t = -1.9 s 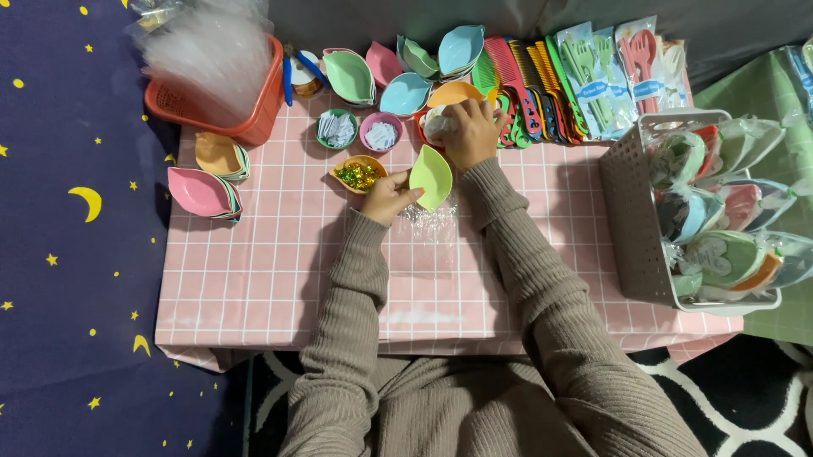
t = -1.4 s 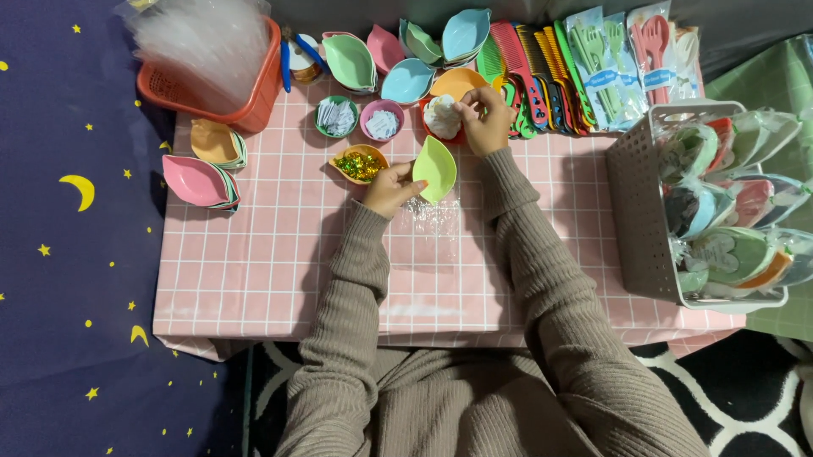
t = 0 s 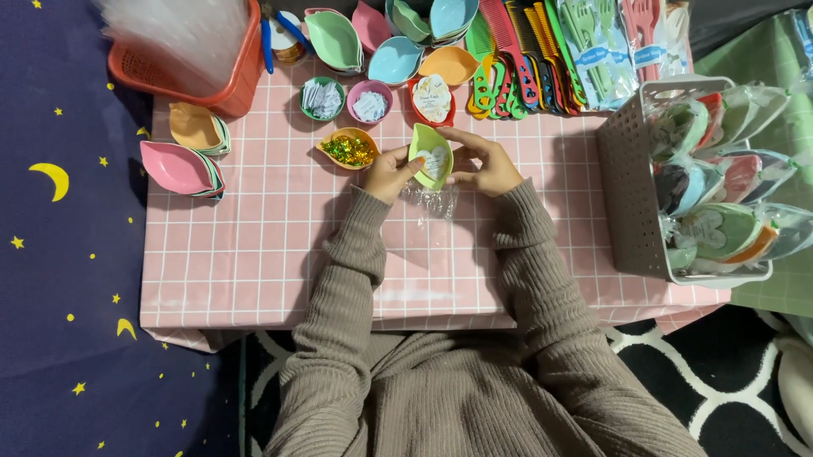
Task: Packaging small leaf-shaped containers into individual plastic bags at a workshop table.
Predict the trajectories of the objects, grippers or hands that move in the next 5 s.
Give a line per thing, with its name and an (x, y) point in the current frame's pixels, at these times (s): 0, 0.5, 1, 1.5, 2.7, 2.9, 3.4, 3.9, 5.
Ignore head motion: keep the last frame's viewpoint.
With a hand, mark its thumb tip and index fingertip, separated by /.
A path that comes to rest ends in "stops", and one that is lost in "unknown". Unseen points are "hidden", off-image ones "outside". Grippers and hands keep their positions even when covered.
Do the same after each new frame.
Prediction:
light green leaf-shaped dish: (431, 156) (434, 160) (435, 159) (431, 155) (428, 173) (429, 174) (434, 184) (435, 191) (437, 183)
white heart-shaped paper tag: (432, 163) (433, 167) (435, 164) (431, 160) (428, 177) (431, 177) (434, 187) (434, 197) (437, 187)
small clear plastic bag: (426, 209) (428, 205) (427, 205) (429, 200) (424, 206) (427, 206) (431, 204) (434, 200) (438, 181)
left hand: (429, 158)/(424, 142) (421, 152)/(424, 147) (421, 150)/(418, 122) (415, 148)/(409, 120) (417, 147)/(419, 137) (416, 146)/(417, 137) (423, 149)/(422, 145) (419, 146)/(414, 136) (425, 151)/(429, 149)
right hand: (440, 184)/(438, 128) (444, 174)/(446, 135) (446, 167)/(445, 138) (457, 158)/(453, 135) (443, 164)/(444, 153) (447, 156)/(447, 146) (445, 154)/(439, 143) (441, 166)/(436, 152) (443, 151)/(444, 125)

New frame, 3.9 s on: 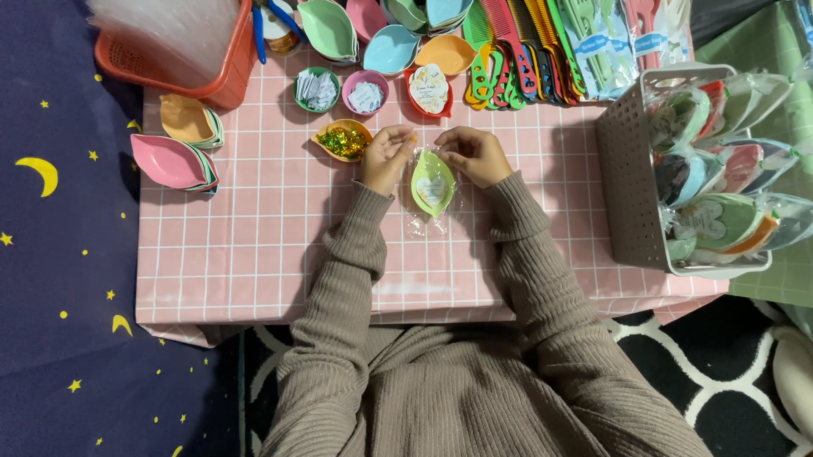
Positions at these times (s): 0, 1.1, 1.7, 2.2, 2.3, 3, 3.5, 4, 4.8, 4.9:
small clear plastic bag: (431, 193) (435, 173) (436, 180) (437, 178) (436, 176) (433, 173) (431, 175) (431, 176) (427, 184) (426, 183)
left hand: (415, 138)/(410, 128) (422, 143)/(425, 140) (425, 144)/(424, 140) (437, 146)/(436, 144) (433, 147)/(433, 143) (418, 136)/(421, 136) (427, 144)/(429, 139) stops
right hand: (438, 158)/(433, 143) (440, 143)/(440, 116) (430, 144)/(429, 144) (438, 134)/(439, 134) (440, 134)/(445, 133) (437, 137)/(438, 137) (436, 140)/(437, 138) (445, 129)/(432, 136) (431, 149)/(424, 145) (429, 150)/(425, 147)

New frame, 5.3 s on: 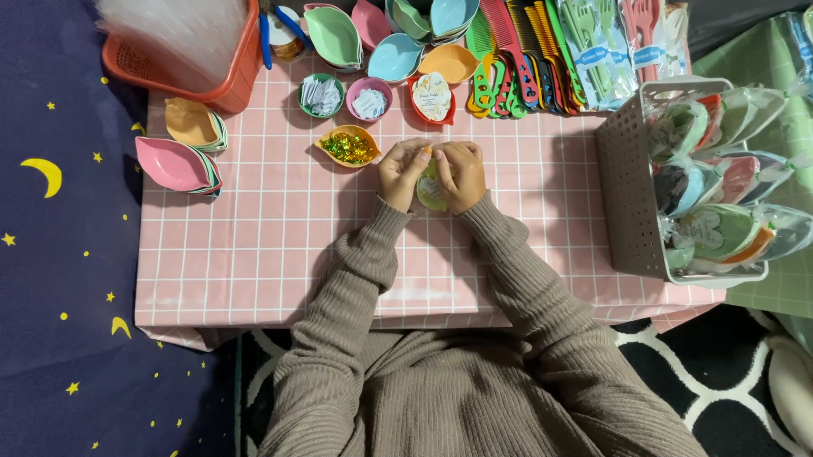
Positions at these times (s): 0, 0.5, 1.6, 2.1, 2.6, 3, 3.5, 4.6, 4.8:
light green leaf-shaped dish: (431, 187) (428, 193) (428, 190) (432, 191) (432, 192) (433, 192) (434, 198) (439, 204) (440, 201)
small clear plastic bag: (431, 187) (428, 193) (428, 190) (432, 191) (432, 191) (433, 191) (434, 198) (439, 206) (440, 202)
left hand: (430, 150)/(429, 140) (430, 151)/(427, 153) (425, 156)/(427, 155) (430, 156)/(428, 147) (431, 152)/(427, 149) (428, 152)/(431, 146) (431, 156)/(439, 145) (435, 168)/(446, 149) (438, 180)/(454, 161)

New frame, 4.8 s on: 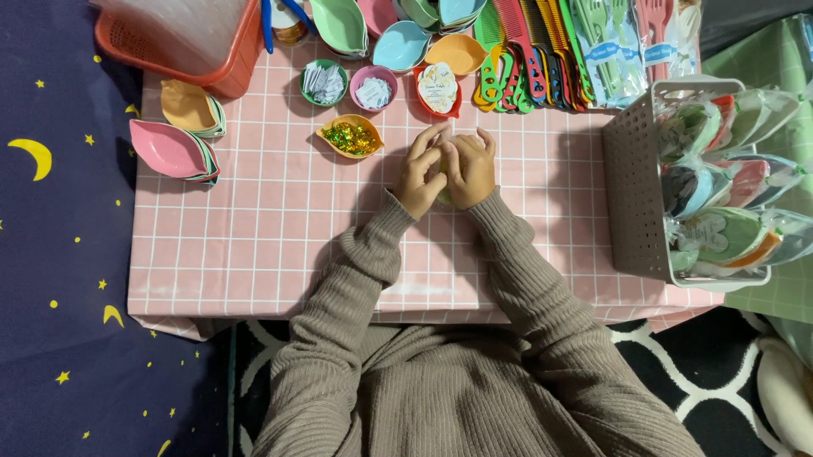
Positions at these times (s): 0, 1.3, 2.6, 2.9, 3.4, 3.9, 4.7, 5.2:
light green leaf-shaped dish: (443, 196) hidden (442, 199) (443, 202) (443, 195) (443, 197) (332, 204) (327, 204)
white heart-shaped paper tag: hidden hidden (440, 206) (440, 210) (441, 203) (440, 207) (337, 214) (329, 214)
small clear plastic bag: (443, 197) hidden (441, 198) (443, 198) (443, 189) (443, 193) (332, 201) (326, 201)
left hand: (442, 174)/(459, 155) (435, 144)/(435, 139) (450, 171)/(453, 182) (449, 172)/(453, 181) (450, 163)/(458, 163) (454, 165)/(455, 170) (321, 169)/(328, 170) (316, 172)/(314, 167)
right hand: (446, 144)/(440, 149) (428, 158)/(433, 163) (443, 152)/(446, 147) (442, 153)/(444, 149) (453, 165)/(449, 137) (444, 153)/(448, 145) (437, 144)/(433, 141) (347, 144)/(347, 138)

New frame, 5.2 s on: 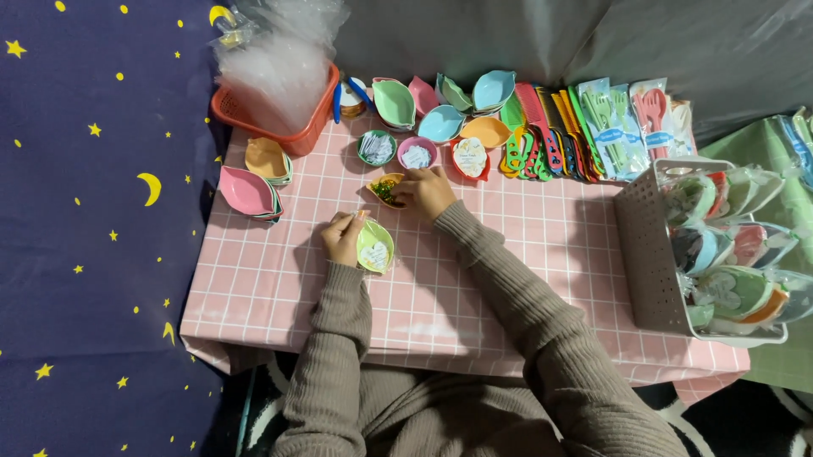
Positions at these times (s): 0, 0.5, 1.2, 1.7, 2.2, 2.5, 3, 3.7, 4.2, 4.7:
light green leaf-shaped dish: (373, 246) (378, 246) (382, 247) (383, 247) (383, 247) (383, 247) (382, 248) (383, 248) (433, 249) (479, 225)
white heart-shaped paper tag: (375, 255) (379, 254) (381, 255) (382, 256) (381, 257) (381, 257) (381, 258) (381, 257) (433, 256) (478, 232)
small clear plastic bag: (373, 244) (378, 243) (382, 244) (383, 245) (383, 246) (383, 245) (382, 245) (383, 246) (433, 246) (480, 222)
gold twist tie: hidden hidden hidden hidden hidden hidden hidden (412, 188) (455, 211) (492, 193)
left hand: (368, 218)/(366, 214) (370, 216)/(369, 211) (374, 218)/(373, 214) (374, 217)/(372, 211) (374, 217)/(372, 211) (374, 216)/(372, 210) (375, 215)/(373, 212) (375, 218)/(375, 213) (434, 222)/(435, 217) (488, 194)/(483, 189)
right hand: (396, 197)/(396, 192) (392, 198)/(393, 192) (399, 190)/(397, 187) (400, 190)/(394, 184) (406, 193)/(408, 193) (408, 183)/(405, 181) (398, 187)/(398, 190) (406, 189)/(404, 181) (455, 207)/(460, 199) (496, 191)/(500, 187)

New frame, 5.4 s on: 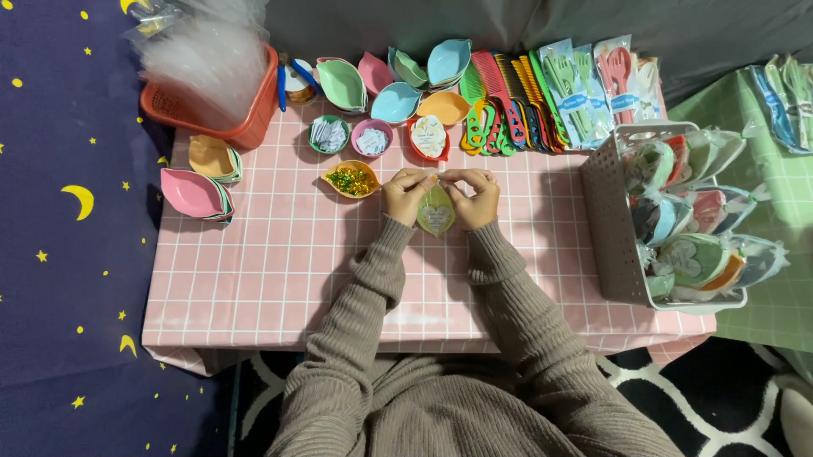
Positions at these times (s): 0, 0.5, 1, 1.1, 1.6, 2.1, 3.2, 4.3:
left hand: (437, 178)/(433, 174) (430, 183)/(434, 168) (435, 183)/(430, 158) (438, 183)/(432, 159) (427, 185)/(427, 157) (432, 180)/(427, 162) (434, 180)/(422, 163) (437, 185)/(425, 175)
right hand: (439, 182)/(442, 177) (435, 185)/(435, 179) (437, 188)/(444, 162) (436, 187)/(440, 162) (434, 185)/(435, 173) (435, 184)/(439, 181) (438, 181)/(442, 176) (444, 180)/(467, 169)

